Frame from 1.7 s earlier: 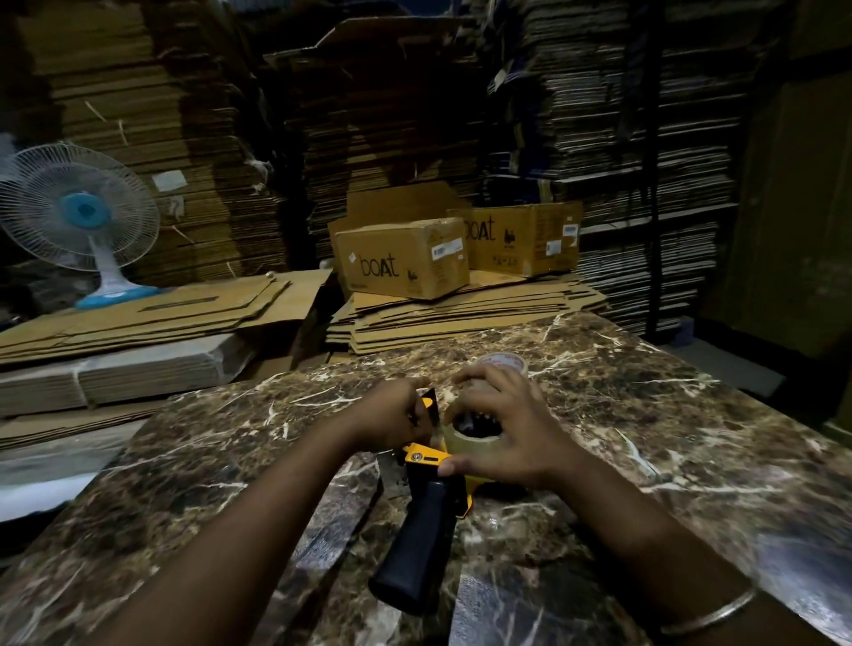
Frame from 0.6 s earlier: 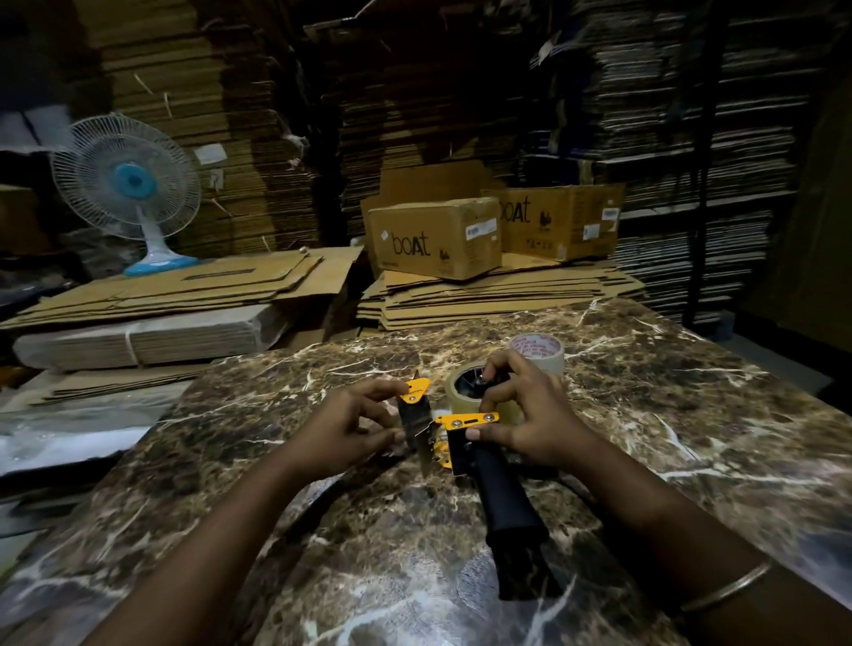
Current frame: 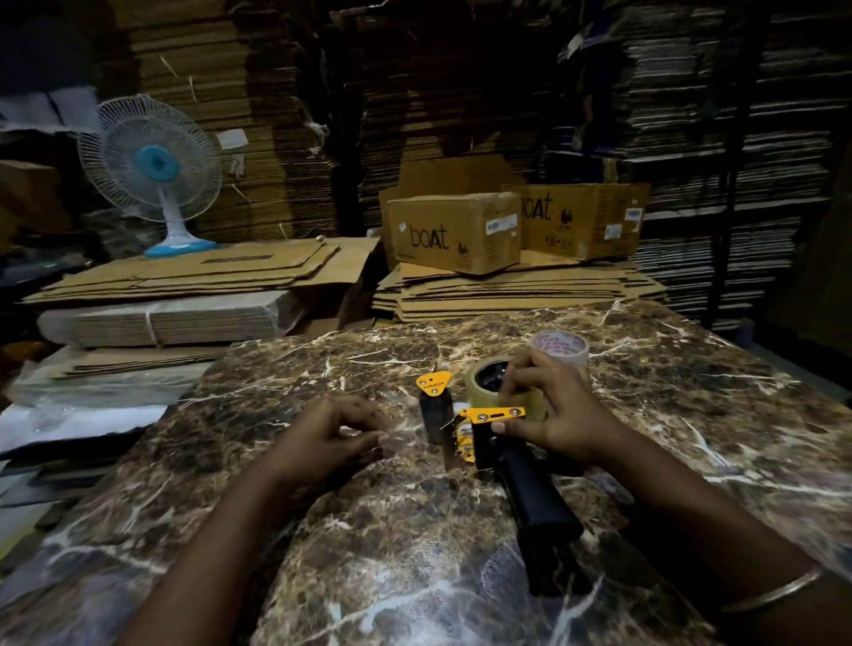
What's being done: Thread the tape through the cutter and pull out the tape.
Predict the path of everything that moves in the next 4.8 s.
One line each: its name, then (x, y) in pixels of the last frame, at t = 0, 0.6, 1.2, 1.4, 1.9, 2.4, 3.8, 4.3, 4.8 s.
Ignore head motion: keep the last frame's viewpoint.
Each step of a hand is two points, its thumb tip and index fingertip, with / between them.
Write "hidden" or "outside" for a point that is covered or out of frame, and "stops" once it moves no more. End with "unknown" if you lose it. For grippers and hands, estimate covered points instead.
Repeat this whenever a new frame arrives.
yellow and black tape dispenser with clear tape roll: (493, 429) (484, 434) (485, 435) (487, 434) (488, 435) (485, 434) (474, 445) stops
left hand: (384, 437)/(389, 438) (386, 429)/(384, 409) (407, 435)/(393, 398) (401, 425)/(402, 421) (417, 435)/(397, 406) (395, 435)/(396, 428) (378, 426)/(384, 423) (370, 433)/(377, 430) (376, 426)/(384, 423)
right hand: (487, 420)/(497, 400) (416, 412)/(411, 407) (410, 410)/(409, 410) (410, 410)/(409, 408) (412, 408)/(412, 407) (415, 420)/(400, 381) (418, 468)/(390, 402) (441, 487)/(392, 394) (415, 458)/(389, 397)

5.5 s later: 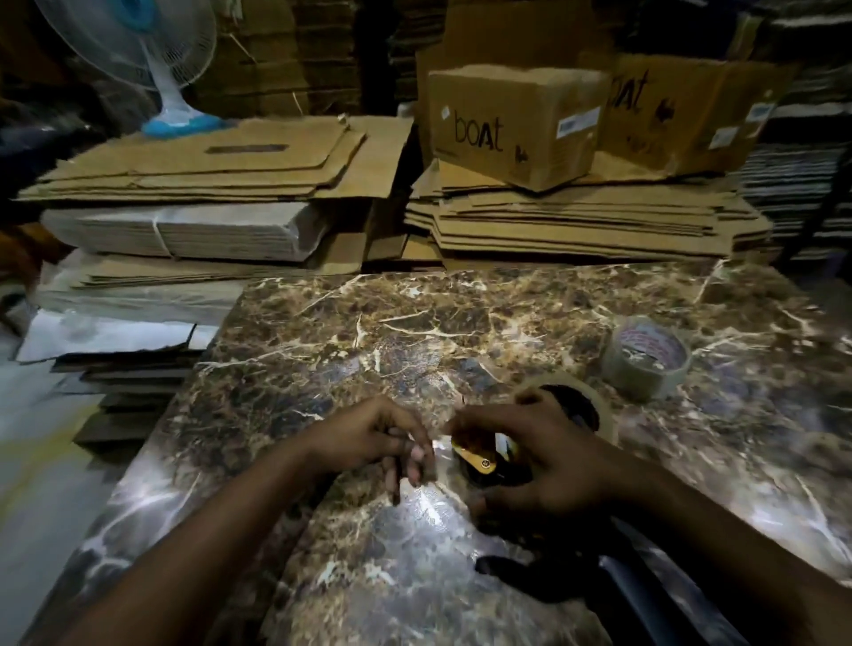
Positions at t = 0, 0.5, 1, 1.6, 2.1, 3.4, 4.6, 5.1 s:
yellow and black tape dispenser with clear tape roll: (539, 480) (545, 443) (553, 493) (548, 464) (566, 413) (595, 434) (634, 486) (619, 464)
left hand: (421, 455)/(430, 461) (416, 427)/(426, 455) (454, 446)/(428, 446) (422, 439)/(424, 437) (474, 374)/(489, 371) (528, 371)/(498, 340) (544, 421)/(527, 392) (535, 423)/(527, 392)
right hand: (473, 499)/(444, 422) (542, 385)/(541, 349) (631, 461)/(630, 489) (597, 441)/(561, 549) (628, 389)/(608, 503) (634, 433)/(608, 499) (678, 494)/(693, 582) (652, 454)/(654, 526)

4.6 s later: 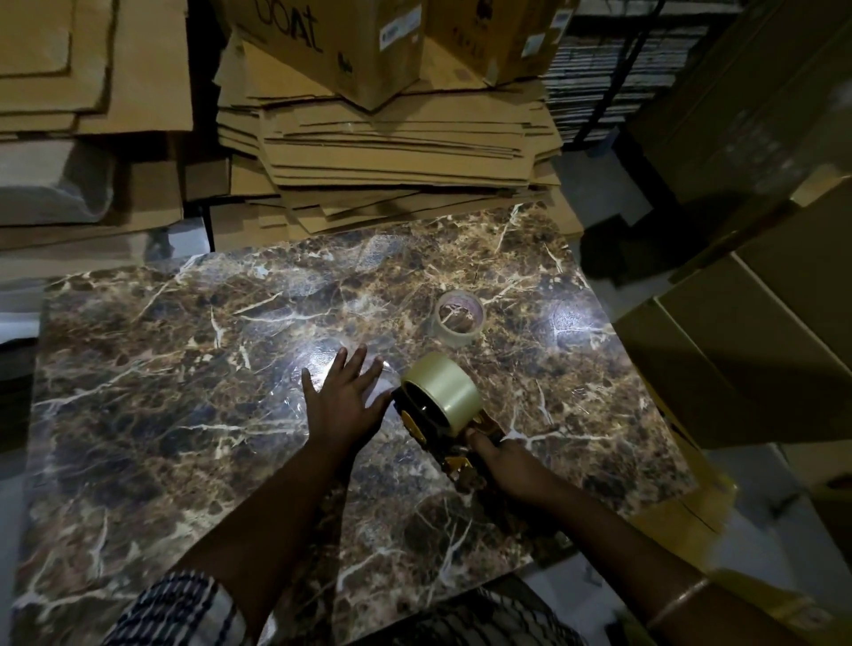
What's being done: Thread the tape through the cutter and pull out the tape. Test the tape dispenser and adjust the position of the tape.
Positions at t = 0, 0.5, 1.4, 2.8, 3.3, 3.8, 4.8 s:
yellow and black tape dispenser with clear tape roll: (446, 429) (436, 423) (427, 419) (517, 429) (528, 401) stops
left hand: (392, 389)/(379, 361) (387, 389)/(379, 361) (389, 389)/(379, 363) (389, 399)/(388, 370) (401, 406)/(405, 395) (434, 426)/(428, 409) (520, 430)/(493, 413)
right hand: (467, 430)/(473, 474) (451, 421)/(456, 449) (458, 401)/(446, 447) (554, 413)/(536, 480) (548, 392)/(549, 431) (550, 380)/(544, 421) (535, 414)/(540, 399)

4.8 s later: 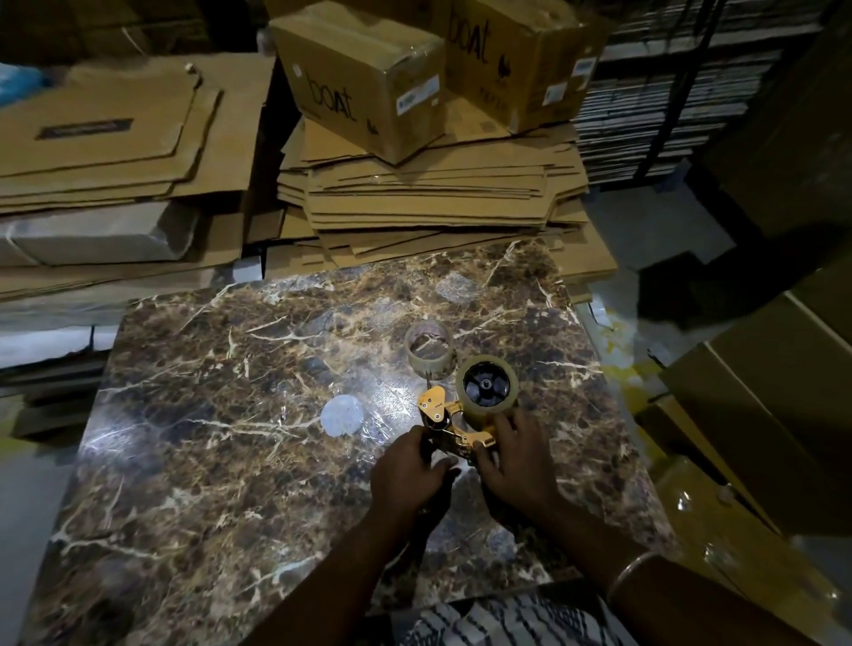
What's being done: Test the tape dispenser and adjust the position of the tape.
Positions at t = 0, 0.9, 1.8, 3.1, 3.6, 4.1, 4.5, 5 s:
left hand: (459, 457)/(439, 438) (435, 444)/(435, 441) (420, 451)/(424, 438) (398, 423)/(403, 429) (396, 393)/(402, 396) (377, 413)/(387, 418) (398, 394)/(406, 399) (400, 401)/(401, 403)
right hand: (477, 443)/(488, 429) (474, 451)/(479, 424) (435, 448)/(443, 444) (449, 451)/(444, 399) (442, 459)/(450, 383) (451, 449)/(435, 387) (447, 453)/(430, 387) (442, 462)/(431, 393)

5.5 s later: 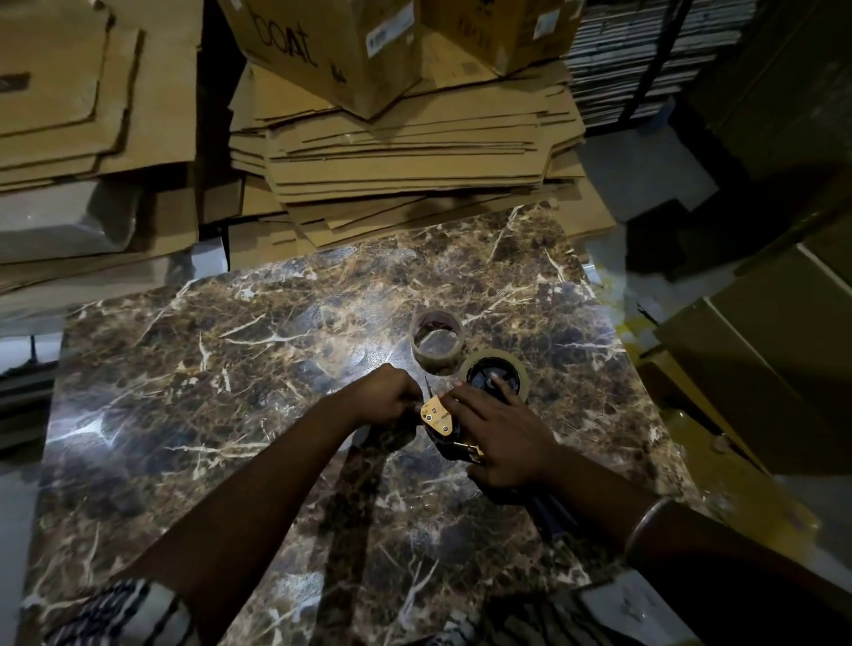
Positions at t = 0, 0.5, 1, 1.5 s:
left hand: (419, 406)/(409, 411) (403, 402)/(415, 412) (405, 415)/(421, 425) (409, 420)/(419, 424)

